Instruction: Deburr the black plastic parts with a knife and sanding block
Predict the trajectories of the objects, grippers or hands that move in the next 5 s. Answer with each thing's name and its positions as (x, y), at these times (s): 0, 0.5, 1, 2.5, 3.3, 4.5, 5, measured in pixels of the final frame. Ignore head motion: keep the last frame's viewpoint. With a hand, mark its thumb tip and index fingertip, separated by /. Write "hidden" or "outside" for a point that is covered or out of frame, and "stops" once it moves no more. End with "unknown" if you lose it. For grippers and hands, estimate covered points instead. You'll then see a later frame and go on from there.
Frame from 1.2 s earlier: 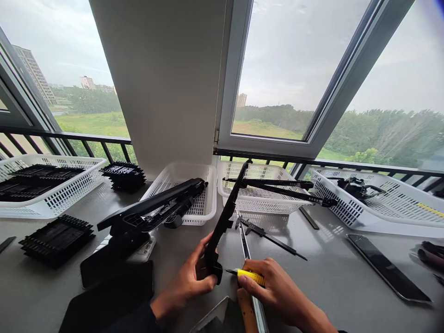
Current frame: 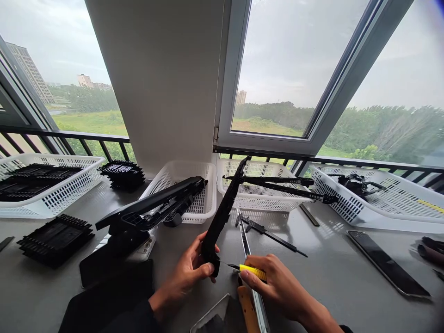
long black plastic part: (222, 216) (219, 212) (219, 212) (137, 254) (135, 259) (135, 274) (137, 278)
left hand: (215, 265)/(215, 235) (213, 261)/(212, 231) (214, 261)/(214, 233) (199, 241)/(208, 267) (205, 246)/(219, 262) (207, 246)/(213, 273) (206, 249)/(215, 273)

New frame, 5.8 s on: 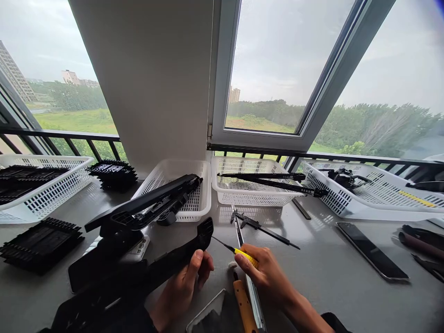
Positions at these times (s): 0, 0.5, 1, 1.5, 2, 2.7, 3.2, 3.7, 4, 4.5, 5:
long black plastic part: (132, 282) (135, 284) (142, 291) (136, 291) (145, 291) (169, 295) (140, 295) (128, 255) (164, 231) (166, 209) (194, 193)
yellow utility knife: (241, 254) (239, 258) (241, 256) (242, 254) (238, 258) (245, 252) (250, 254) (241, 265) (240, 265) (242, 266) (239, 270)
left hand: (202, 248)/(212, 271) (201, 248)/(211, 271) (205, 254)/(213, 272) (203, 252)/(212, 273) (208, 252)/(214, 279) (207, 257)/(214, 282) (219, 260)/(217, 299) (216, 278)/(218, 301) (225, 284)/(214, 306) (222, 283)/(228, 254) (223, 284)/(227, 264)
right hand: (233, 256)/(247, 274) (232, 256)/(247, 275) (233, 257)/(246, 275) (234, 256)/(247, 274) (232, 258)/(246, 276) (236, 254)/(243, 263) (240, 257)/(253, 267) (232, 269)/(234, 262) (229, 272)/(231, 263) (228, 273)/(230, 269) (230, 283)/(230, 278)

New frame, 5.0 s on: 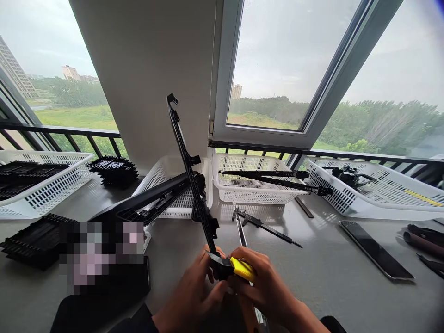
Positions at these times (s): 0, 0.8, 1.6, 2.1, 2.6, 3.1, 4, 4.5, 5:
long black plastic part: (194, 190) (211, 186) (185, 200) (203, 206) (206, 205) (209, 208) (216, 211) stops
yellow utility knife: (240, 267) (248, 256) (243, 257) (243, 261) (243, 263) (245, 256) (239, 258) stops
small black earbud case: (112, 246) (112, 246) (112, 246) (112, 246) (112, 246) (112, 246) (112, 246) (119, 247) (161, 257)
left hand: (224, 281)/(228, 261) (218, 275)/(220, 265) (193, 239)/(208, 241) (199, 240)/(215, 246) (197, 238)/(214, 242) (208, 247)/(224, 251) (157, 249)/(154, 256) (129, 252)/(115, 248) (148, 267)/(139, 249)
right hand: (231, 280)/(231, 275) (238, 258)/(244, 266) (233, 260)/(241, 272) (233, 262)/(244, 277) (233, 263)/(244, 279) (234, 257)/(241, 272) (234, 272)/(229, 260) stops

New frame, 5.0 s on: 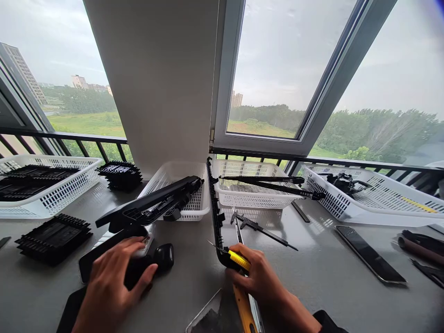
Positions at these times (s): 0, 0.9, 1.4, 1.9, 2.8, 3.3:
smartphone with pink lock screen: (108, 248) (117, 249) (119, 246) (116, 246) (119, 245) hidden
left hand: (152, 263)/(144, 247) (118, 252)/(102, 237) (126, 249)/(115, 235) (116, 251)/(107, 225) (116, 258)/(116, 237) unknown

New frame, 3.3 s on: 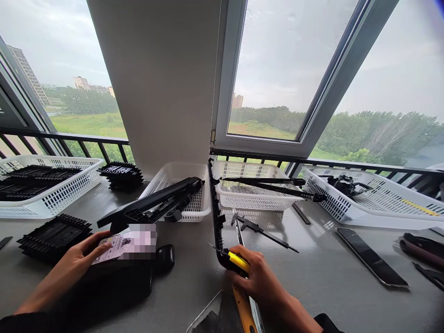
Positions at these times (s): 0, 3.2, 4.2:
yellow utility knife: (236, 260) (241, 262) (236, 270)
right hand: (231, 274)/(228, 265) (229, 275)/(227, 264) (227, 264)/(244, 279)

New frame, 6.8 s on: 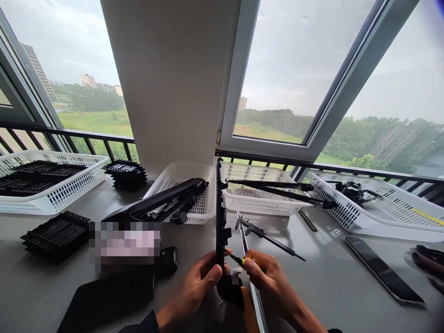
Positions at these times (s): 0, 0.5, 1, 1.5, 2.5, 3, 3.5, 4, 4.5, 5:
long black plastic part: (221, 227) (222, 233) (217, 237) (217, 236) (229, 247) (231, 250) stops
yellow utility knife: (243, 263) (244, 265) (241, 274) (243, 270) (244, 271) (245, 267) stops
left hand: (220, 266)/(231, 252) (222, 271)/(234, 254) (226, 270)/(230, 266) (223, 263)/(223, 280) (237, 296)/(242, 285) (197, 268)/(202, 255) (151, 259)/(145, 242) (161, 263)/(161, 246) (107, 261)/(100, 238) (104, 263)/(95, 234)
right hand: (243, 258)/(254, 278) (242, 259)/(252, 279) (233, 269)/(248, 286) (236, 264)/(246, 282) (231, 281)/(232, 278) (230, 274)/(233, 274) stops

